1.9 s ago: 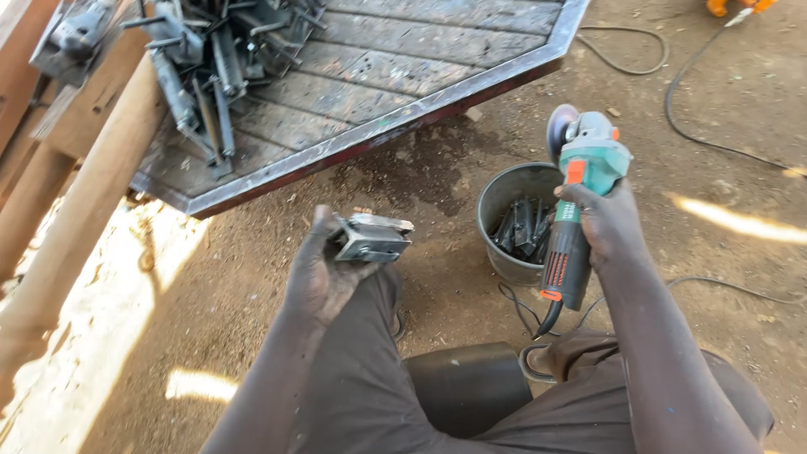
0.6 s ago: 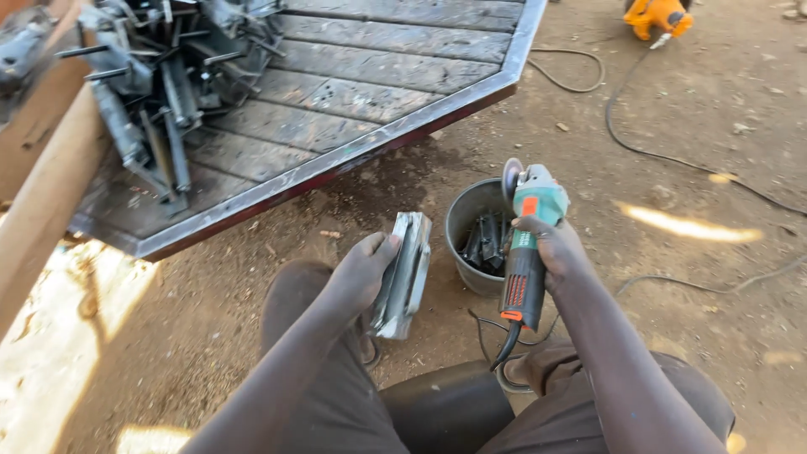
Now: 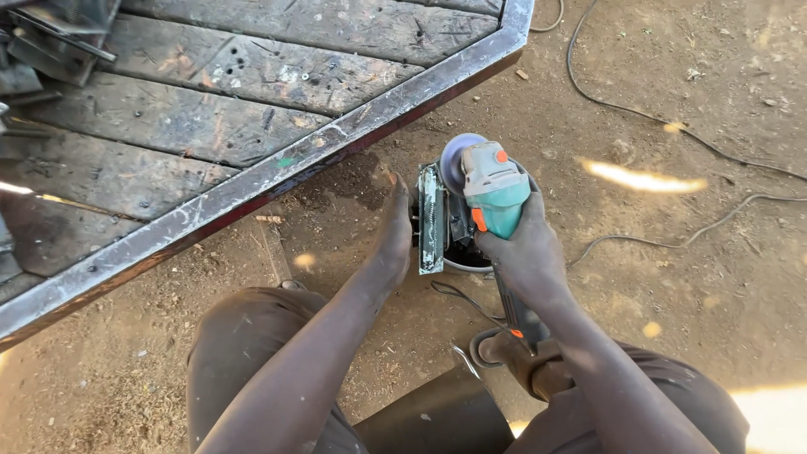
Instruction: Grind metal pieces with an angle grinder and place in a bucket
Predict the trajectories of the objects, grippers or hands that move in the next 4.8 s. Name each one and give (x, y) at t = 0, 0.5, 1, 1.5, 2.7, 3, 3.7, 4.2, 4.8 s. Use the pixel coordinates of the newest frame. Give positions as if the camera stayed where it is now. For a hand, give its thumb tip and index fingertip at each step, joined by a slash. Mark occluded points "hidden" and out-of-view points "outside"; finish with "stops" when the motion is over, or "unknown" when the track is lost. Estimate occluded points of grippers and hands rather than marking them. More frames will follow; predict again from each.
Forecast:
teal and grey angle grinder: (499, 217) (481, 244) (479, 257) (494, 254) (493, 261) (495, 267) (493, 261) (491, 254) (493, 249)
welded steel angle bracket: (431, 218) (416, 203) (403, 195) (382, 196) (407, 206) (403, 203) (407, 211) (402, 217) (404, 210)
left hand: (399, 160)/(413, 167) (362, 164)/(389, 170) (366, 150)/(368, 157) (353, 156)/(365, 170) (398, 162)/(412, 176) (385, 153)/(407, 171) (387, 172)/(404, 188) (384, 193)/(391, 202) (384, 186)/(404, 202)
right hand: (474, 231)/(514, 203) (475, 276)/(498, 241) (484, 287)/(498, 240) (486, 283)/(510, 245) (458, 279)/(481, 235) (462, 293)/(477, 245) (476, 290)/(503, 246) (478, 282)/(504, 232) (466, 276)/(495, 227)

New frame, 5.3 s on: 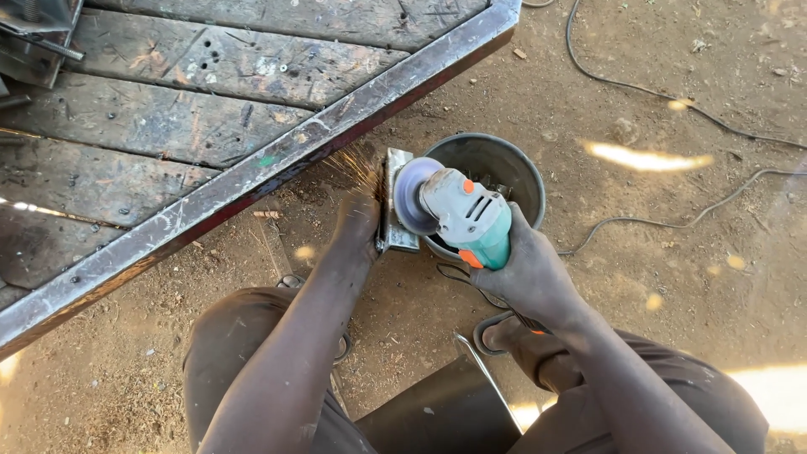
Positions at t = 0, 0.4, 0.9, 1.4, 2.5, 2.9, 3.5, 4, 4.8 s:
teal and grey angle grinder: (487, 243) (494, 238) (510, 228) (493, 246) (486, 254) (488, 254) (520, 222) (532, 217) (592, 217)
welded steel angle bracket: (400, 201) (386, 193) (414, 209) (403, 200) (390, 200) (391, 198) (426, 243) (423, 229) (427, 263)
left hand: (377, 187)/(390, 192) (354, 163)/(372, 167) (399, 165)/(407, 195) (376, 170)/(392, 188) (355, 179)/(367, 191) (351, 185)/(363, 193) (420, 199)/(428, 219) (413, 185)/(419, 214) (429, 246)/(419, 253)
right hand: (465, 270)/(492, 214) (480, 269)/(506, 220) (480, 246)/(514, 212) (476, 273)/(504, 235) (479, 286)/(499, 240) (479, 290)/(500, 245) (502, 247)/(535, 201) (505, 240)/(544, 210) (576, 198)/(585, 191)

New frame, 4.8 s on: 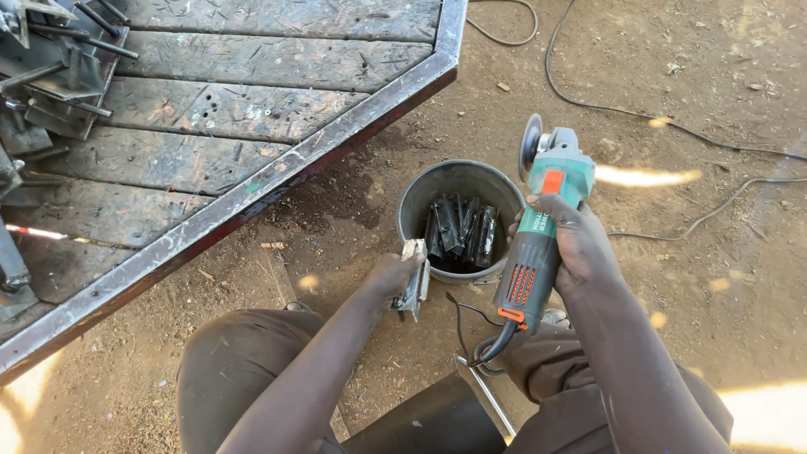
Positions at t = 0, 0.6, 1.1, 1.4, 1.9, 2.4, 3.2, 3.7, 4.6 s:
teal and grey angle grinder: (546, 221) (566, 212) (532, 206) (528, 217) (531, 222) (520, 224) (523, 224) (529, 229) (458, 253)
welded steel angle bracket: (412, 277) (474, 243) stops
welded steel angle bracket: hidden hidden hidden hidden hidden hidden outside (399, 220) (369, 193)
steel angle bracket with long bolt: hidden hidden hidden hidden hidden (104, 54) (86, 100) stops
steel angle bracket with bolts: hidden hidden hidden hidden (58, 2) (145, 35) stops
left hand: (414, 262)/(407, 270) (440, 217)/(439, 229) (204, 221)/(230, 245) outside (42, 15)/(57, 29) (166, 131)/(59, 60) (47, 76)/outside (425, 224)/(406, 201) (361, 155)/(376, 170)
right hand: (527, 203)/(540, 198) (555, 190)/(560, 194) (526, 181)/(523, 182) (523, 190)/(520, 196) (528, 192)/(520, 195) (509, 195)/(514, 198) (514, 194)/(515, 198) (512, 207)/(518, 211) (427, 279)/(445, 239)

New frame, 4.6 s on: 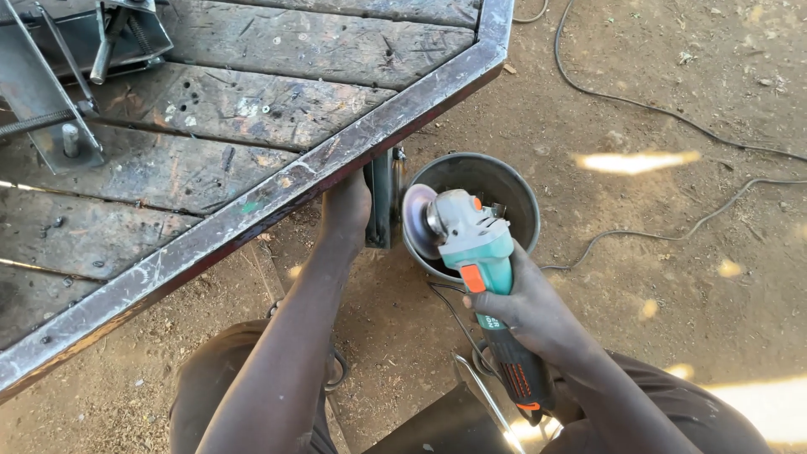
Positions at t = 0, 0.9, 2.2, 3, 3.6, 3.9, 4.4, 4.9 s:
teal and grey angle grinder: (487, 275) (492, 276) (529, 243) (541, 236) (518, 241) (520, 241) (531, 235) (500, 262)
welded steel angle bracket: (383, 198) (407, 192) (430, 263) (426, 239) (416, 232) (425, 227) (422, 235) (411, 206)
left hand: (376, 156)/(391, 170) (384, 156)/(407, 173) (440, 203)/(445, 229) (433, 184)/(435, 217) (414, 180)/(428, 209) (417, 182)/(431, 209) (427, 184)/(434, 214) (386, 163)/(406, 185)
right hand: (453, 305)/(471, 256) (454, 304)/(477, 249) (507, 266)/(541, 225) (513, 259)/(552, 224) (503, 269)/(537, 237) (505, 272)/(537, 235) (511, 262)/(548, 227) (482, 292)/(511, 252)

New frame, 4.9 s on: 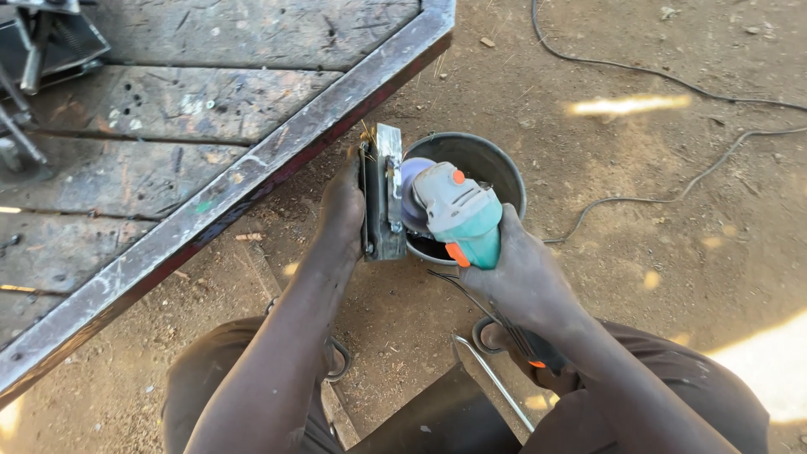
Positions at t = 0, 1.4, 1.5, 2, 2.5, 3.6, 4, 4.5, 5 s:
teal and grey angle grinder: (475, 241) (468, 271) (466, 275) (463, 287) (458, 281) (463, 287) (461, 291) (459, 291) (476, 258)
welded steel angle bracket: (383, 193) (343, 191) (344, 190) (345, 192) (342, 192) (344, 192) (350, 190) (344, 190) (355, 192)
left hand: (352, 151)/(376, 172) (322, 153)/(339, 166) (323, 155)/(341, 169) (327, 157)/(345, 170) (327, 158)/(346, 171) (332, 157)/(351, 170) (340, 161)/(359, 175) (337, 158)/(358, 173) (344, 162)/(365, 176)
right hand: (459, 273)/(488, 230) (461, 305)/(474, 261) (461, 310)/(462, 256) (465, 326)/(448, 255) (451, 316)/(454, 267) (454, 324)/(436, 255) (452, 329)/(433, 262) (457, 327)/(440, 260) (452, 291)/(470, 217)

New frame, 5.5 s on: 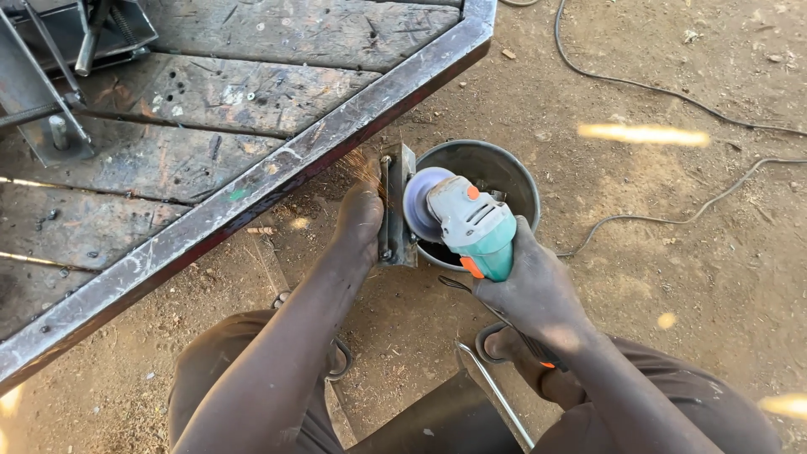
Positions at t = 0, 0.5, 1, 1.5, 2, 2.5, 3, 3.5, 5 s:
teal and grey angle grinder: (490, 253) (487, 253) (490, 247) (485, 254) (529, 227) (508, 234) (502, 241) (540, 215) (522, 219)
welded steel angle bracket: (397, 206) (395, 209) (399, 213) (397, 207) (416, 218) (411, 219) (406, 213) (433, 220) (429, 237)
left hand: (376, 178)/(391, 184) (377, 178)/(393, 185) (381, 180)/(397, 189) (380, 182)/(397, 198) (402, 168)/(422, 195) (394, 173)/(411, 196) (395, 171)/(408, 195) (439, 185)/(439, 212) (435, 244)/(436, 210)
right hand: (477, 286)/(501, 238) (481, 286)/(500, 234) (487, 281)/(508, 224) (480, 288)/(498, 232) (508, 257)/(536, 208) (494, 267)/(524, 217) (489, 274)/(516, 221) (519, 242)/(559, 208) (512, 247)/(541, 209)

